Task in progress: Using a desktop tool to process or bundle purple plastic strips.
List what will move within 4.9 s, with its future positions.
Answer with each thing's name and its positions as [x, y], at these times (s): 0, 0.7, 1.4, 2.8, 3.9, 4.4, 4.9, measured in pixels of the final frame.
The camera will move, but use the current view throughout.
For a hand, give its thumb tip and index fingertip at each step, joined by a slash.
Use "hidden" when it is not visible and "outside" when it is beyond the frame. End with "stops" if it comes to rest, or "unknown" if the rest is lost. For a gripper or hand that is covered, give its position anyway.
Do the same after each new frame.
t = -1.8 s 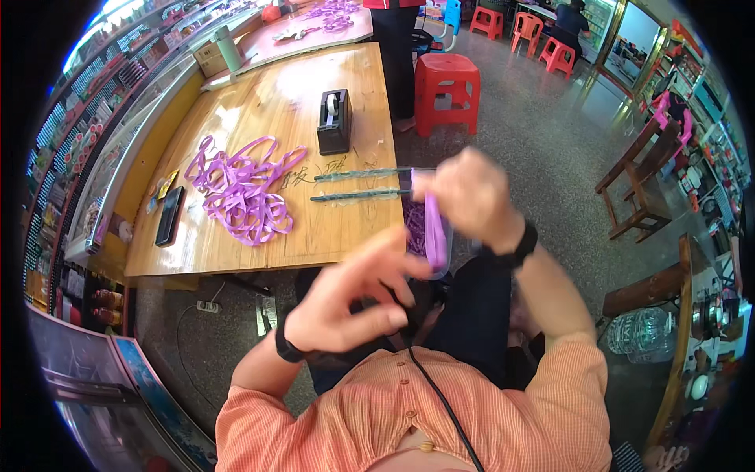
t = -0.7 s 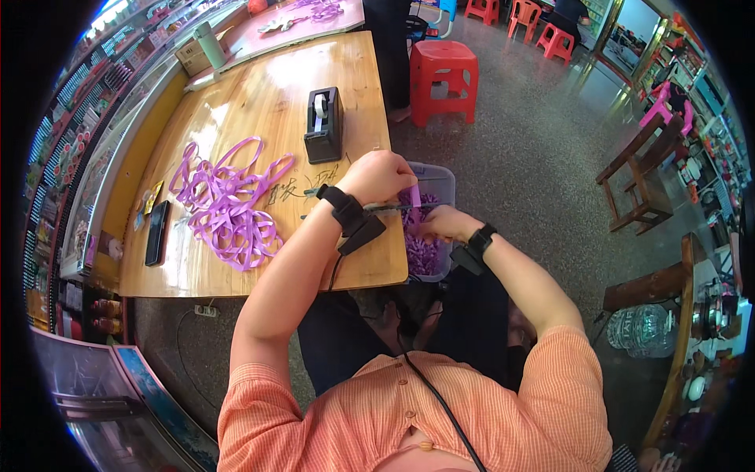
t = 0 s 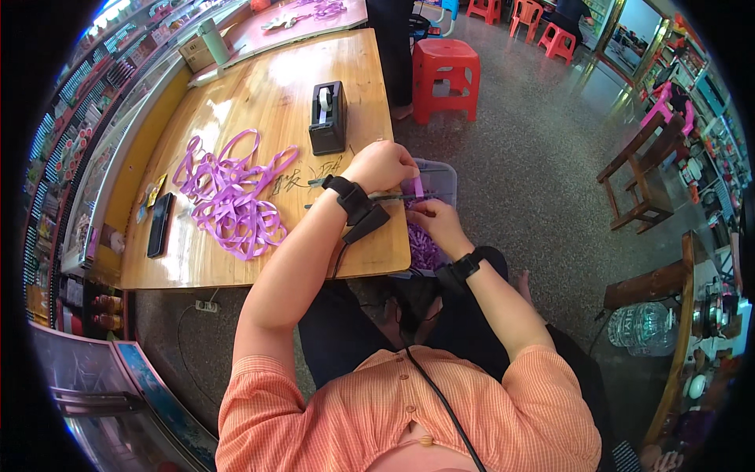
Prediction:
purple plastic strip: [418, 191] [413, 206] [421, 221] [416, 171] [418, 184] stops
left hand: [414, 174]/[409, 171] [413, 174]/[407, 172] [413, 172]/[408, 170] [409, 155]/[402, 154] [414, 169]/[411, 165] [412, 169]/[407, 167] [412, 169]/[402, 170]
right hand: [408, 217]/[410, 209] [412, 241]/[411, 235] [425, 282]/[421, 273] [410, 150]/[406, 147] [425, 163]/[420, 169] [415, 200]/[409, 200] [420, 202]/[412, 207]

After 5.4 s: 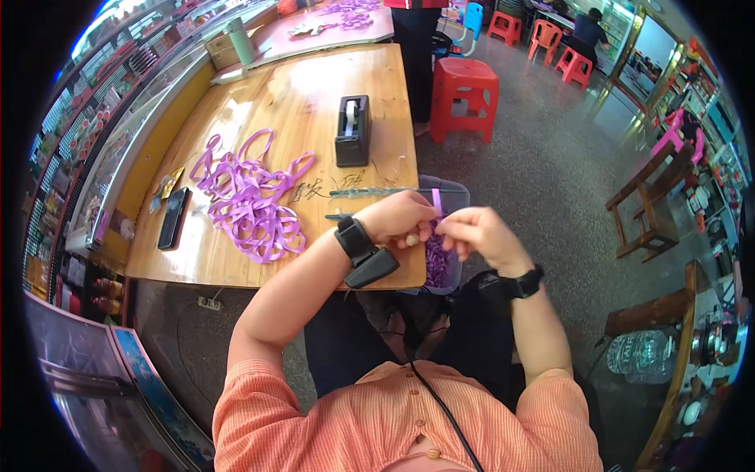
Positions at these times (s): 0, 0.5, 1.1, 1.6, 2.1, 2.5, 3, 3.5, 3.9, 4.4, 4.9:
piece of clear tape: hidden hidden [350, 118] [352, 139] [356, 153] [438, 192] [437, 200] stops
left hand: [439, 211]/[431, 227] [436, 223]/[439, 234] [438, 220]/[437, 237] [445, 217]/[446, 231] [445, 218]/[444, 230] [439, 221]/[439, 231] stops
right hand: [442, 221]/[437, 229] [358, 125]/[366, 132] [350, 119]/[356, 124] [354, 148]/[358, 153] [362, 157]/[366, 162] [441, 190]/[448, 192] [441, 201]/[448, 197] [438, 205]/[458, 197] [442, 197]/[453, 193] stops

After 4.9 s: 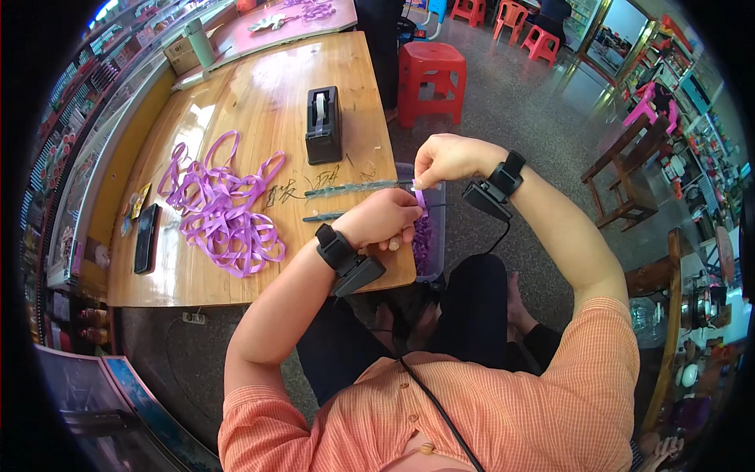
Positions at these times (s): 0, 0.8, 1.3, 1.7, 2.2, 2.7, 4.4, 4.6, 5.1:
left hand: [420, 213]/[420, 219] [419, 212]/[419, 217] [417, 211]/[419, 219] [416, 212]/[417, 217] [416, 212]/[417, 216] [414, 212]/[418, 218] [399, 153]/[402, 163] [402, 156]/[405, 166] [254, 183]/[239, 189]
right hand: [422, 186]/[428, 183] [427, 185]/[426, 175] [431, 195]/[416, 199] [442, 187]/[436, 189] [421, 192]/[414, 198] [414, 194]/[404, 198] [418, 185]/[408, 195] [415, 185]/[407, 186] [434, 206]/[440, 191]

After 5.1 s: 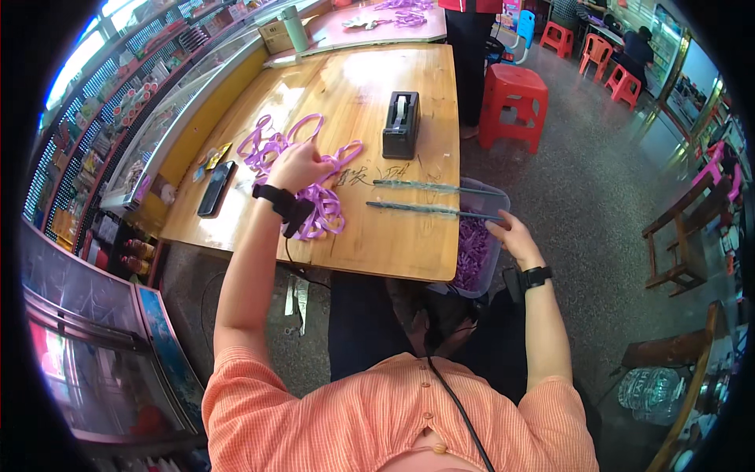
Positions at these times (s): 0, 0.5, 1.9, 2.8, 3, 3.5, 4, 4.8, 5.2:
purple plastic strip: [330, 153] [335, 133] [529, 239] [496, 199] [487, 203] [471, 229] [465, 257] [468, 267] [467, 249]
left hand: [330, 163]/[314, 166] [320, 91]/[321, 109] [515, 260]/[508, 245] [483, 208]/[476, 208] [471, 188]/[476, 185] [462, 193]/[478, 191] [460, 198]/[469, 192] [460, 301]/[466, 295] [458, 306]/[455, 312]
right hand: [490, 223]/[499, 211] [518, 221]/[517, 214] [524, 225]/[522, 217] [505, 191]/[497, 181] [489, 198]/[481, 188] [460, 251]/[454, 253] [443, 315]/[444, 321] [446, 339]/[444, 343] [478, 254]/[470, 255]

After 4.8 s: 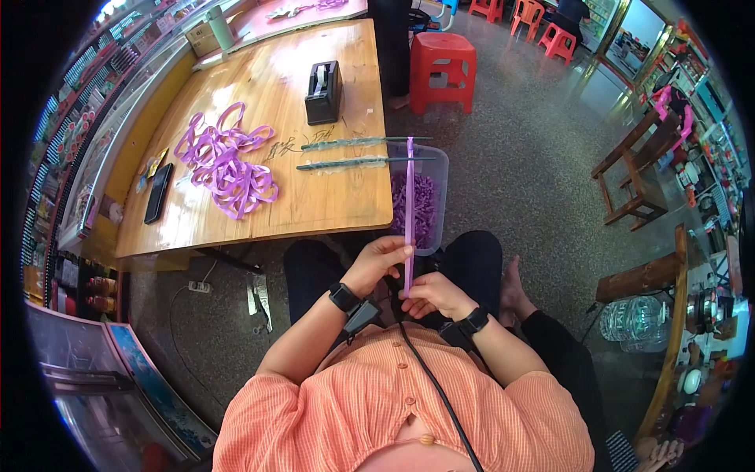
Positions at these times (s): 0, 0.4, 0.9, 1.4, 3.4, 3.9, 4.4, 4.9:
purple plastic strip: [409, 216] [404, 198] [407, 203] [407, 222] [407, 109] [398, 125] [404, 160] [403, 175]
left hand: [408, 250]/[413, 244] [407, 257]/[406, 263] [414, 258]/[409, 266] [411, 311]/[405, 307] [385, 106]/[387, 81] [398, 131]/[398, 128] [400, 142]/[399, 142] [401, 142]/[397, 140]
right hand: [403, 293]/[403, 298] [416, 200]/[409, 204] [404, 146]/[397, 148] [403, 172]/[397, 178] [406, 68]/[401, 62] [393, 101]/[389, 102] [413, 171]/[405, 168] [399, 213]/[397, 214]

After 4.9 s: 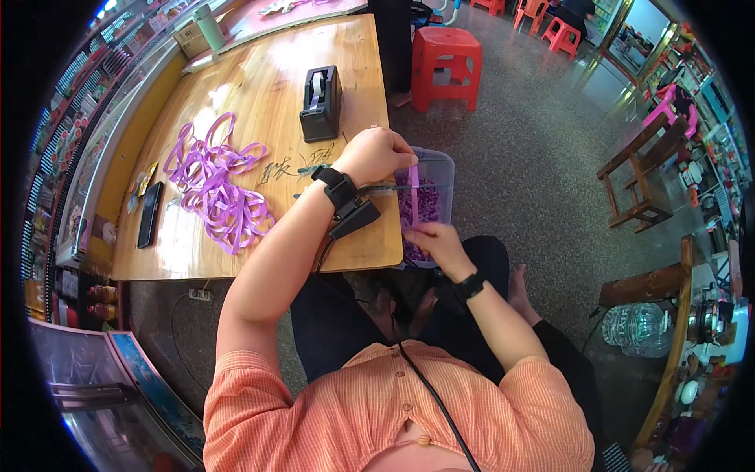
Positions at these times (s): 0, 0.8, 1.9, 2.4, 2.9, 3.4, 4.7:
purple plastic strip: [414, 196] [424, 207] [414, 173] [416, 175] [417, 173] [415, 177] hidden
left hand: [413, 161]/[408, 158] [411, 157]/[407, 154] [411, 159]/[408, 156] [415, 157]/[406, 156] [410, 173]/[400, 189] [415, 184]/[410, 199] [428, 180]/[429, 196]
right hand: [409, 236]/[407, 235] [433, 258]/[423, 242] [408, 146]/[408, 149] [412, 190]/[405, 187] [419, 194]/[410, 201] [384, 128]/[382, 138] [330, 142]/[337, 147]

